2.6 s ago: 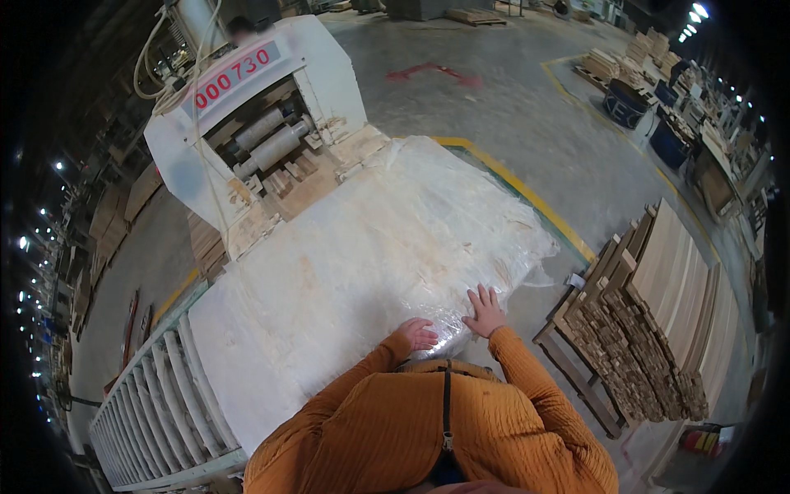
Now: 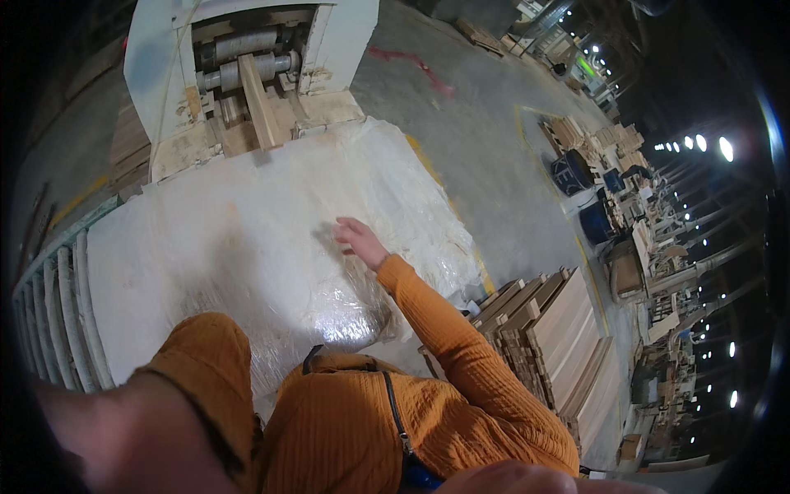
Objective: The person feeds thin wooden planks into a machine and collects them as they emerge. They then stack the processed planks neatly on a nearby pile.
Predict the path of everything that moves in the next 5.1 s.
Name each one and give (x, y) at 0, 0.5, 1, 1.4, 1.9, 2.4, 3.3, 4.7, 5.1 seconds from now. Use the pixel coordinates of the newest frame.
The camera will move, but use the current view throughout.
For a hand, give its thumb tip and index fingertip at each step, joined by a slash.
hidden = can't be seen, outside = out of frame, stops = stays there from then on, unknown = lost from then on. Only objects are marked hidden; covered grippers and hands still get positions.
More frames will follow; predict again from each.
light wooden plank: (257, 99) (262, 122) (271, 140) (296, 229) (309, 256) (336, 280) (390, 258) (421, 222) (424, 231)
right hand: (338, 227)/(337, 222) (295, 158)/(296, 165) (295, 188)/(297, 200) (335, 292)/(329, 297) (382, 333)/(371, 332) (401, 348)/(400, 333) (433, 350)/(434, 339) (455, 329)/(467, 317) (426, 335)/(432, 324)

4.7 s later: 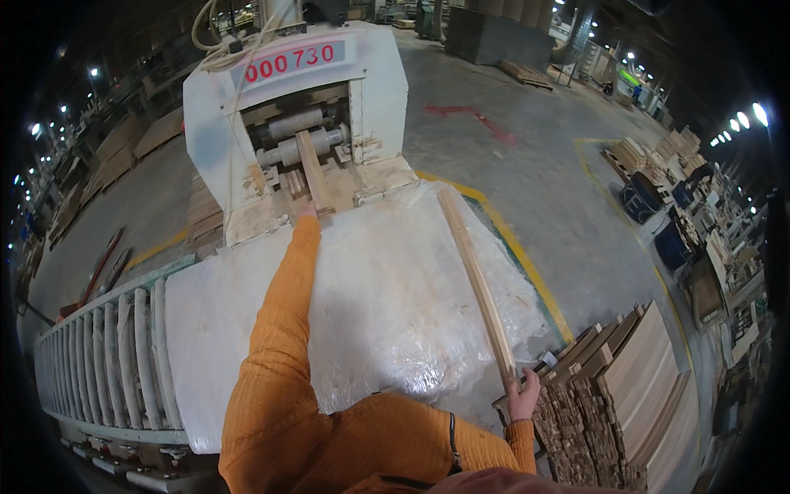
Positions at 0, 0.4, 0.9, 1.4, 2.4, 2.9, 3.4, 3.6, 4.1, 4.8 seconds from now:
light wooden plank: (312, 170) (318, 183) (324, 197) (355, 264) (385, 294) (451, 283) (471, 293) stops
tan wooden plank: hidden hidden hidden hidden hidden (305, 161) (305, 161) (305, 161) (305, 161) (310, 180)
left hand: (316, 193)/(314, 205) (332, 192)/(319, 199) (339, 222)/(325, 226) (384, 302)/(368, 299) (428, 362)/(428, 357) (470, 385)/(476, 374) (413, 377)/(416, 375) (406, 367)/(411, 365) (316, 226)/(321, 234) (321, 196)/(311, 204)
right hand: (512, 382)/(525, 370) (482, 388)/(489, 378) (453, 379)/(455, 369) (438, 359)/(432, 358) (429, 375)/(431, 367) (477, 393)/(488, 385) (491, 397)/(505, 392) (503, 391)/(517, 381) (498, 396)/(515, 373) (511, 383)/(526, 369)

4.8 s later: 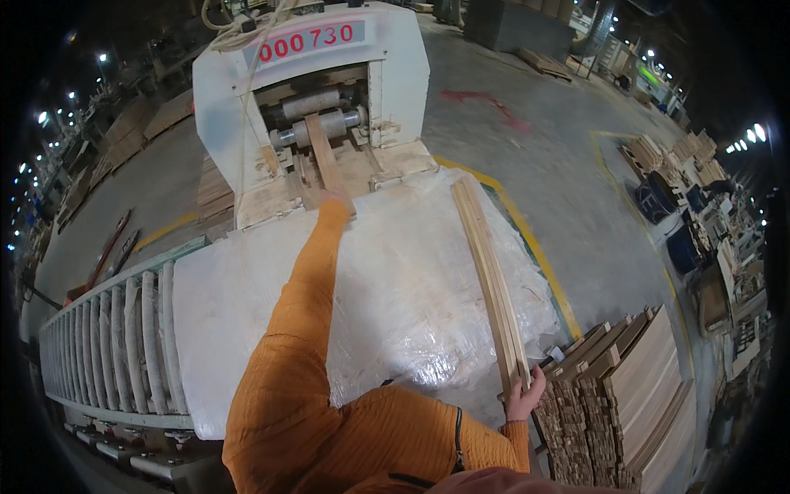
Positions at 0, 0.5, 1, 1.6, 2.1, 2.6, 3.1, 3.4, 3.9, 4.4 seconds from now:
tan wooden plank: (327, 164) (338, 190) (364, 236) (410, 333) (413, 324) (432, 300) (475, 287) stops
pale wooden plank: hidden hidden hidden hidden (339, 147) (339, 147) (339, 147) (339, 147) (330, 157) (343, 178)
left hand: (336, 180)/(326, 188) (348, 209)/(334, 218) (382, 255)/(363, 261) (429, 398)/(439, 387) (448, 396)/(454, 390) (466, 343)/(453, 337) (489, 330)/(482, 325) (390, 240)/(398, 241) (341, 170)/(331, 182) (352, 197)/(341, 211)
right hand: (521, 380)/(537, 367) (524, 394)/(534, 383) (520, 400)/(522, 392) (447, 391)/(433, 399) (454, 401)/(459, 397) (482, 409)/(494, 393) (492, 397)/(507, 385) (497, 390)/(511, 375) (513, 376)/(529, 361) (502, 377)/(510, 366)

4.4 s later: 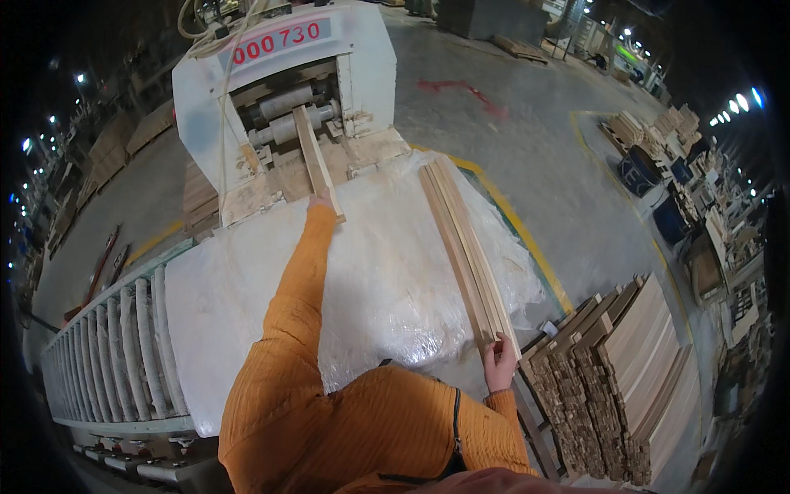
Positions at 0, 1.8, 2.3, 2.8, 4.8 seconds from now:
pale wooden plank: (316, 163) (432, 319) (459, 273) (467, 269) (463, 293)
brown wooden plank: hidden (329, 150) (329, 150) (329, 150) (405, 334)
left hand: (329, 185)/(320, 199) (457, 402)/(457, 385) (387, 317)/(389, 317) (293, 221)/(302, 225) (368, 338)/(367, 349)
right hand: (491, 347)/(498, 336) (439, 368)/(442, 360) (466, 354)/(476, 339) (486, 350)/(503, 338) (476, 382)/(504, 344)

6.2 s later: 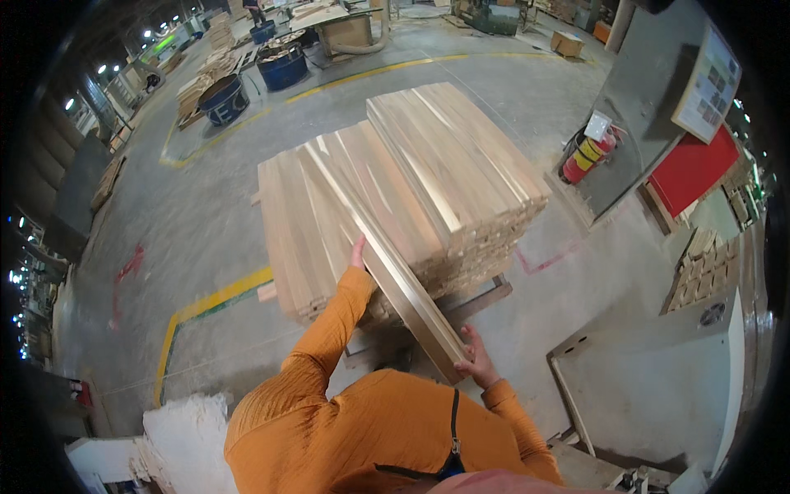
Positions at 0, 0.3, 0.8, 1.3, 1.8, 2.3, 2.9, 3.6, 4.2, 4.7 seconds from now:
light wooden plank: (385, 251) (403, 204) (413, 194) (407, 168) (411, 167) (411, 167) hidden hidden hidden hidden
light wooden plank: (381, 256) (399, 208) (411, 198) (404, 172) (407, 171) (407, 171) hidden hidden hidden hidden
tan wooden plank: (377, 259) (396, 211) (410, 202) (401, 175) (403, 174) (403, 174) hidden hidden hidden hidden
pale wooden plank: (372, 263) (392, 209) (407, 201) (396, 176) (400, 177) (400, 177) hidden hidden hidden hidden
left hand: (360, 232)/(378, 236) (389, 186)/(398, 199) (405, 187)/(397, 196) (402, 167)/(393, 175) (413, 201)/(396, 198) (311, 354)/(303, 345) outside outside outside outside
right hand: (456, 363)/(467, 323) (446, 305)/(463, 281) (478, 296)/(461, 304) (469, 254)/(456, 254) (488, 274)/(480, 283) (464, 380)/(474, 372) (435, 405)/(439, 395) outside outside outside

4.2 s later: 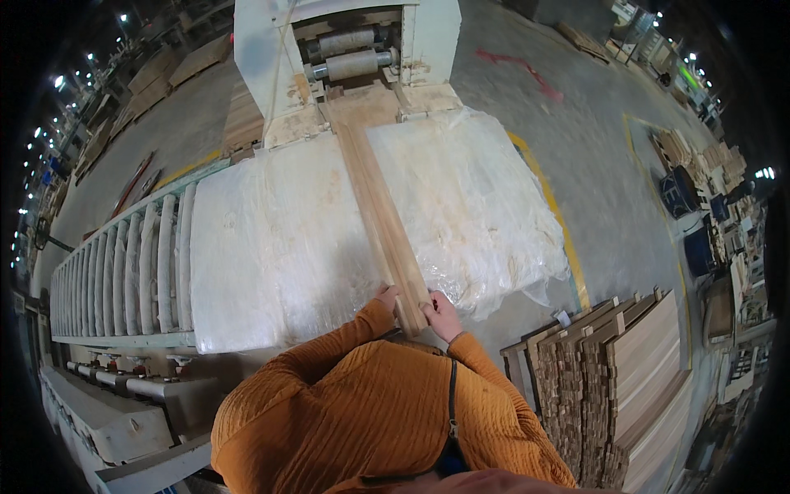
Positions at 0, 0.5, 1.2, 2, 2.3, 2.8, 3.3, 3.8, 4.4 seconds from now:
brown wooden plank: (381, 225) (420, 231) (520, 203) (520, 199) (522, 208) stops
left hand: (408, 290)/(408, 284) (448, 288)/(442, 277) (464, 313)/(467, 317) (406, 263)/(409, 272) (402, 264)/(407, 275) (407, 270)/(410, 279) stops
right hand: (419, 304)/(425, 302) (461, 316)/(453, 298) (530, 294)/(537, 285) (532, 287)/(551, 273) (484, 295)/(494, 291) (470, 286)/(484, 296) stops

